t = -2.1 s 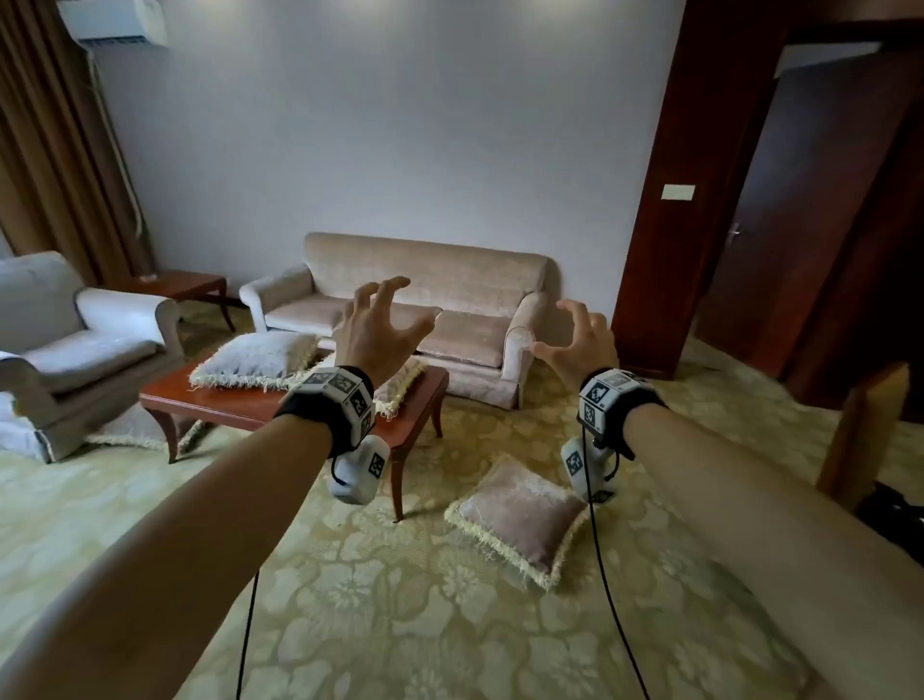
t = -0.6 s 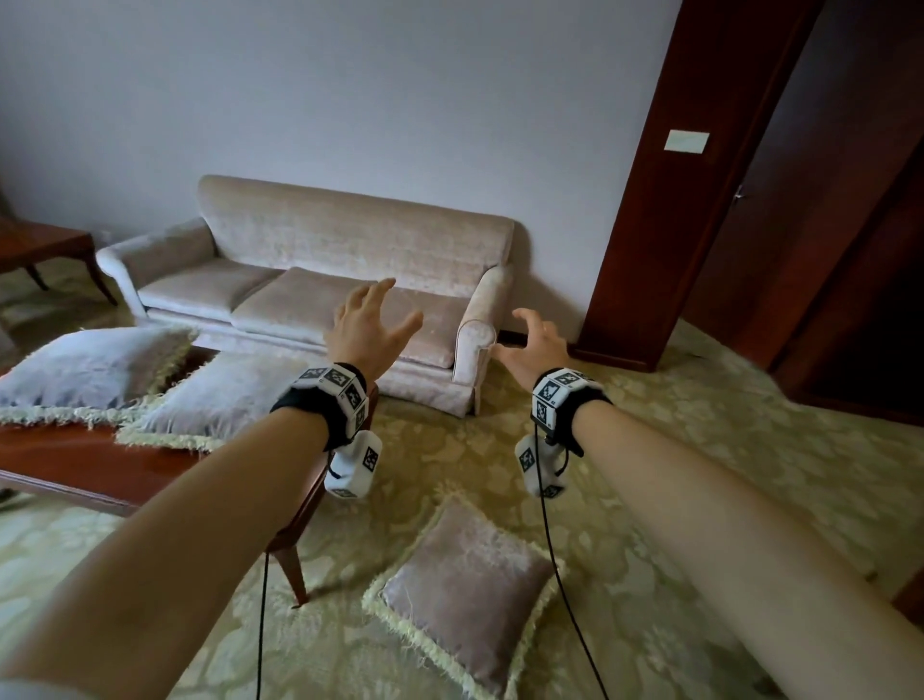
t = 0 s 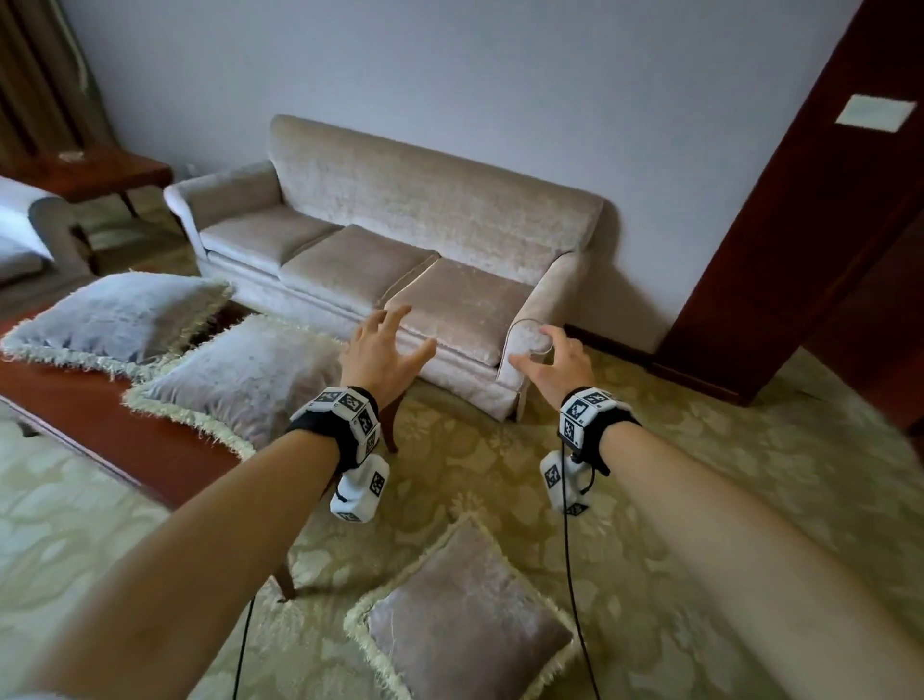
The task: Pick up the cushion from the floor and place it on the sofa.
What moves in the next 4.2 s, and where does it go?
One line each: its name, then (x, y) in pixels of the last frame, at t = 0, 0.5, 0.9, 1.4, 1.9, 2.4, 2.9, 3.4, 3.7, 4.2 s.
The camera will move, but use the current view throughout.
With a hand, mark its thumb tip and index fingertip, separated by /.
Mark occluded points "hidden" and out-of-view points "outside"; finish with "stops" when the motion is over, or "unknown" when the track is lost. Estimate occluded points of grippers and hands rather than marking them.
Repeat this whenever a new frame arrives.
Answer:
mauve velvet fringed cushion: (462, 623) (462, 623) (462, 623) (462, 623) (462, 623) (463, 627) (463, 632) (467, 648) (474, 601) (495, 528)
left hand: (436, 339)/(412, 309) (439, 365)/(411, 346) (432, 446)/(410, 434) (454, 534)/(431, 526) (449, 570)/(424, 560) (447, 576)/(419, 566) (445, 581)/(415, 570) (452, 597)/(417, 604) (458, 565)/(428, 575) (473, 486)/(439, 498)
right hand: (512, 357)/(535, 331) (492, 374)/(502, 358) (486, 456)/(499, 445) (507, 539)/(523, 536) (491, 582)/(511, 578) (485, 582)/(515, 574) (487, 582)/(519, 576) (487, 593)/(506, 617) (498, 560)/(514, 568) (519, 478)/(537, 485)

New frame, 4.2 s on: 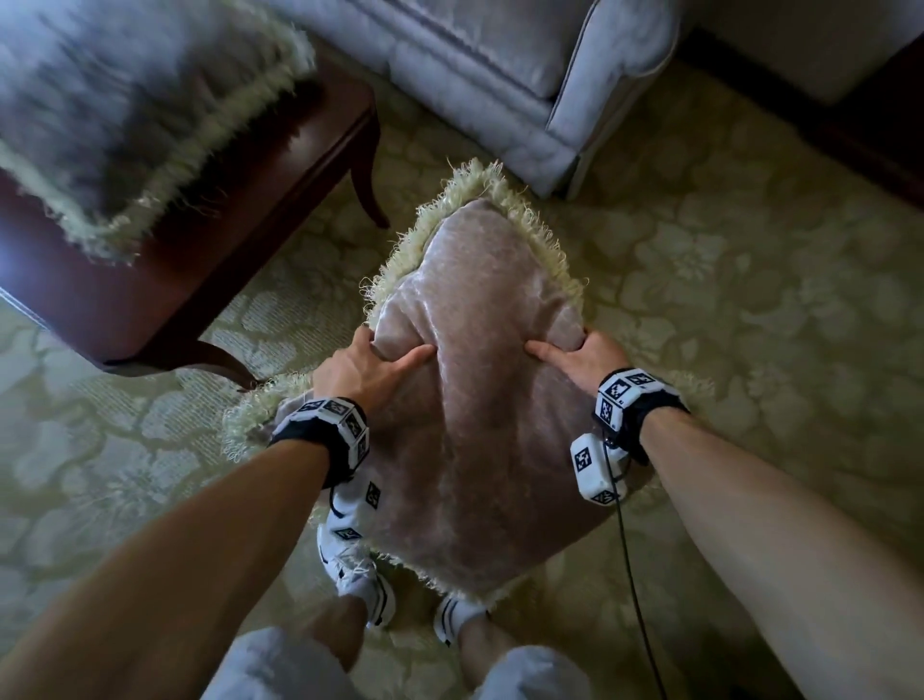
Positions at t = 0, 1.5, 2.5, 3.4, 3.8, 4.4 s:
mauve velvet fringed cushion: (474, 397) outside outside outside outside outside
left hand: (432, 345)/(379, 348) outside outside outside outside outside
right hand: (525, 339)/(559, 346) outside outside outside outside outside

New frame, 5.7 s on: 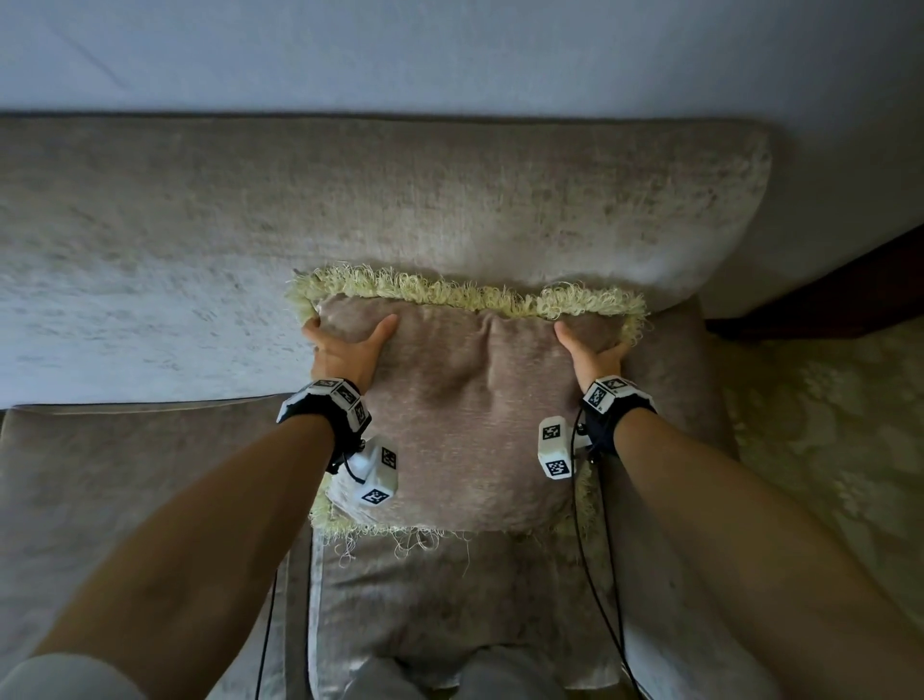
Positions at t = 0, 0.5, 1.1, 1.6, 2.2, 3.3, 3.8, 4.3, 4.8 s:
mauve velvet fringed cushion: (466, 407) (474, 400) (474, 399) (476, 390) stops
left hand: (394, 316)/(318, 321) (394, 316)/(316, 323) (394, 318)/(315, 310) (372, 365)/(301, 329) (374, 395)/(323, 354) (337, 353)/(298, 338) (309, 447)/(295, 426) (339, 450)/(322, 424) (436, 395)/(395, 357)
right hand: (559, 325)/(626, 344) (565, 312)/(637, 325) (567, 318)/(638, 324) (538, 341)/(596, 285) (460, 389)/(467, 322) (452, 379)/(446, 327) (377, 386)/(353, 341) (364, 408)/(331, 362) (498, 426)/(486, 374)

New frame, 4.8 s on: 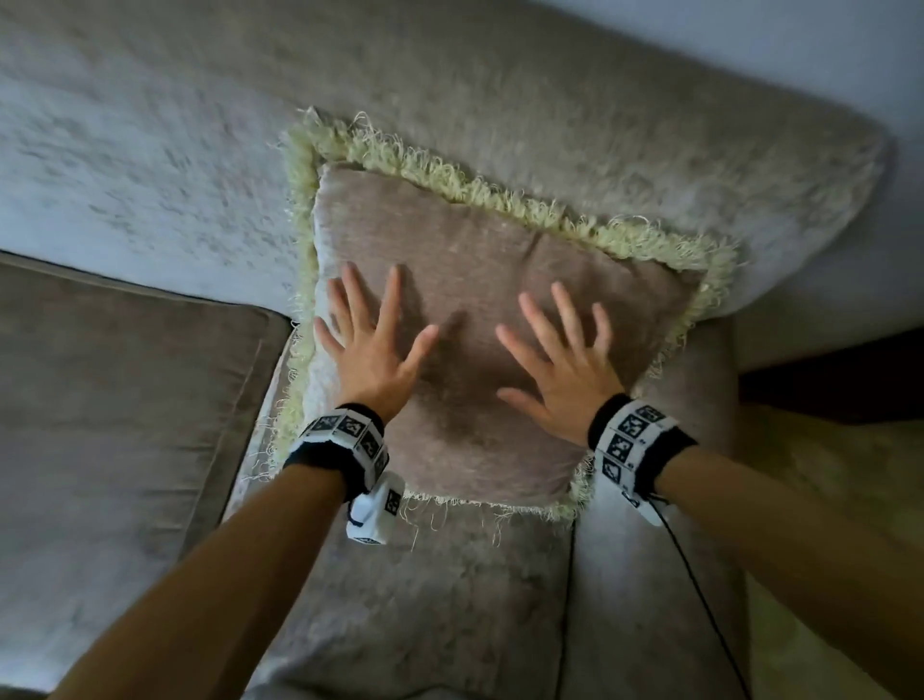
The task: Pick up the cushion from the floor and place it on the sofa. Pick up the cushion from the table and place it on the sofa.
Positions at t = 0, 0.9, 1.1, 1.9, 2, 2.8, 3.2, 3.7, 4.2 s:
left hand: (434, 326)/(395, 269) (446, 275)/(388, 212) (423, 308)/(348, 211) unknown
right hand: (496, 385)/(499, 320) (593, 341)/(638, 255) (607, 350)/(679, 247) (348, 672)/(498, 394) outside/(361, 485) unknown

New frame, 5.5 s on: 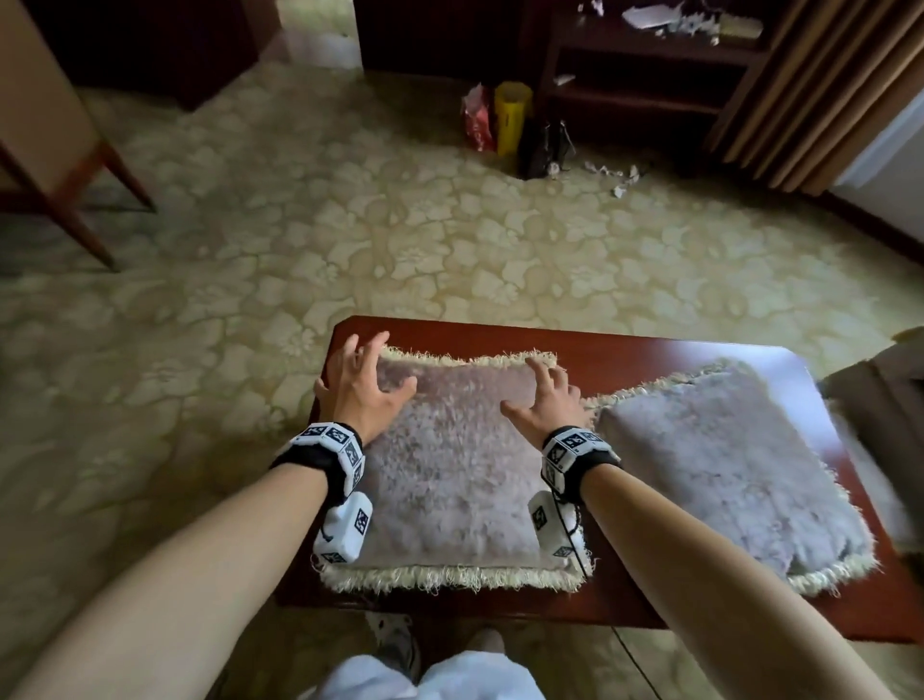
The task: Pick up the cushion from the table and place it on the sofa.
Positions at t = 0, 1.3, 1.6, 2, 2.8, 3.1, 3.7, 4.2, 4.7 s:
mauve velvet fringed cushion: (455, 465) (452, 449) (455, 449) (455, 448) (453, 448) (447, 437) (481, 397) (551, 414) (765, 624)
left hand: (411, 376)/(383, 333) (427, 412)/(381, 394) (425, 416)/(365, 403) (424, 411)/(363, 406) (415, 411)/(362, 410) (420, 397)/(360, 404) (457, 356)/(384, 338) (559, 341)/(487, 282) (823, 519)/(724, 379)
right hand: (501, 402)/(526, 358) (484, 421)/(531, 411) (497, 421)/(555, 424) (491, 419)/(549, 424) (488, 414)/(545, 419) (473, 399)/(530, 414) (512, 368)/(591, 374) (625, 397)/(741, 455) outside

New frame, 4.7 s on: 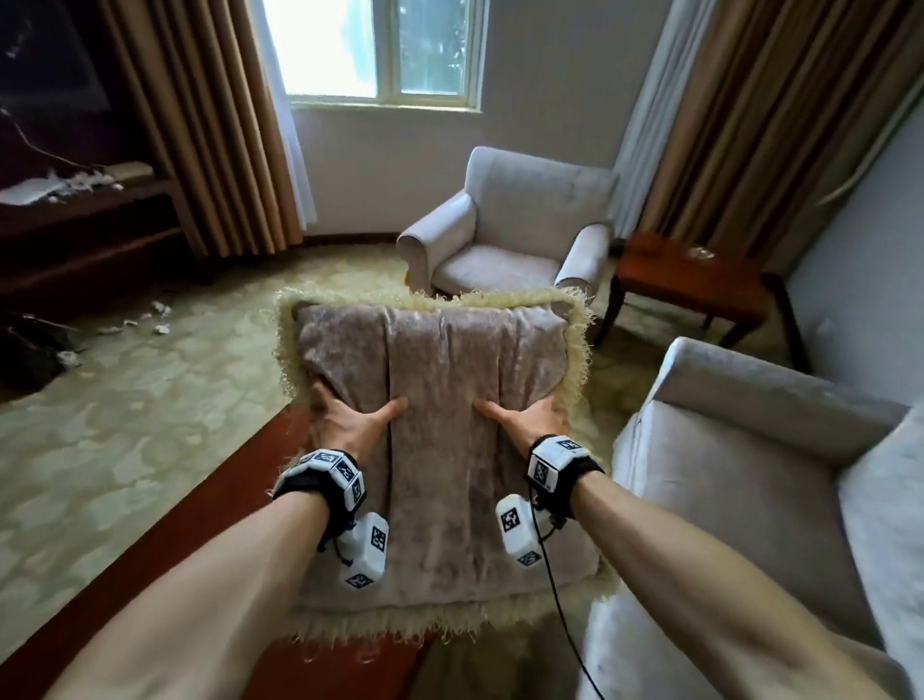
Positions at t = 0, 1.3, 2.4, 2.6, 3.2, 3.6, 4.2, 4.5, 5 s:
mauve velvet fringed cushion: (440, 459) (810, 535) outside outside outside outside outside stops
left hand: (403, 393)/(310, 380) (852, 459)/(803, 399) outside outside outside outside outside outside outside
right hand: (472, 395)/(542, 396) (915, 528)/outside outside outside outside outside outside outside outside

